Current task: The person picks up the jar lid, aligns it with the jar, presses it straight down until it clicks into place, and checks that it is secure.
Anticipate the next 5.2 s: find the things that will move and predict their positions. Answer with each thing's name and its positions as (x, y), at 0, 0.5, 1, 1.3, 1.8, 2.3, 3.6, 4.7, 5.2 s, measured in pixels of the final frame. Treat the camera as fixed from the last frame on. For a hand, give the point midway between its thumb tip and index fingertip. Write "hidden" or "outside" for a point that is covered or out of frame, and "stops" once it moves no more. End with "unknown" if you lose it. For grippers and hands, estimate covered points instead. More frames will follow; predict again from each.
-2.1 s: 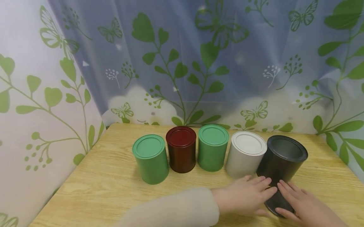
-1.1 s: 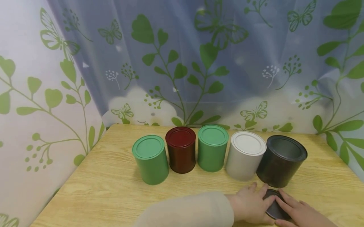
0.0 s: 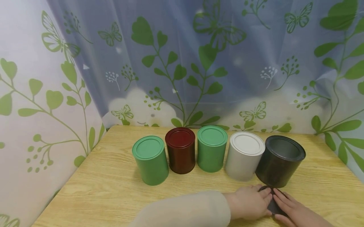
black round jar lid: (273, 201) (275, 194) (282, 178) (284, 167) (286, 154) (284, 149) (284, 148) (288, 147) (286, 150)
left hand: (268, 201) (270, 192) (274, 179) (278, 168) (280, 158) (280, 148) (281, 148) unknown
right hand: (268, 201) (271, 193) (276, 180) (281, 171) (283, 157) (281, 149) (281, 146) (283, 148) (281, 151)

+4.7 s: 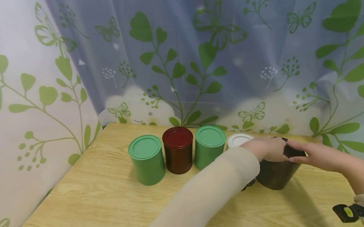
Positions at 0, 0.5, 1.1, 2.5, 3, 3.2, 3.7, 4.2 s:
right hand: (281, 149) (279, 153) (281, 157) (279, 161) (280, 158) (281, 157) (277, 152) (279, 152)

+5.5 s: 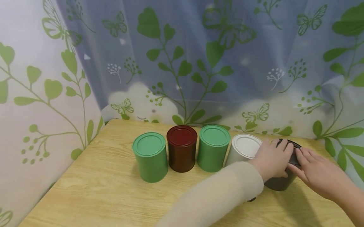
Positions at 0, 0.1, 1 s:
left hand: (286, 159) (283, 158) (278, 161)

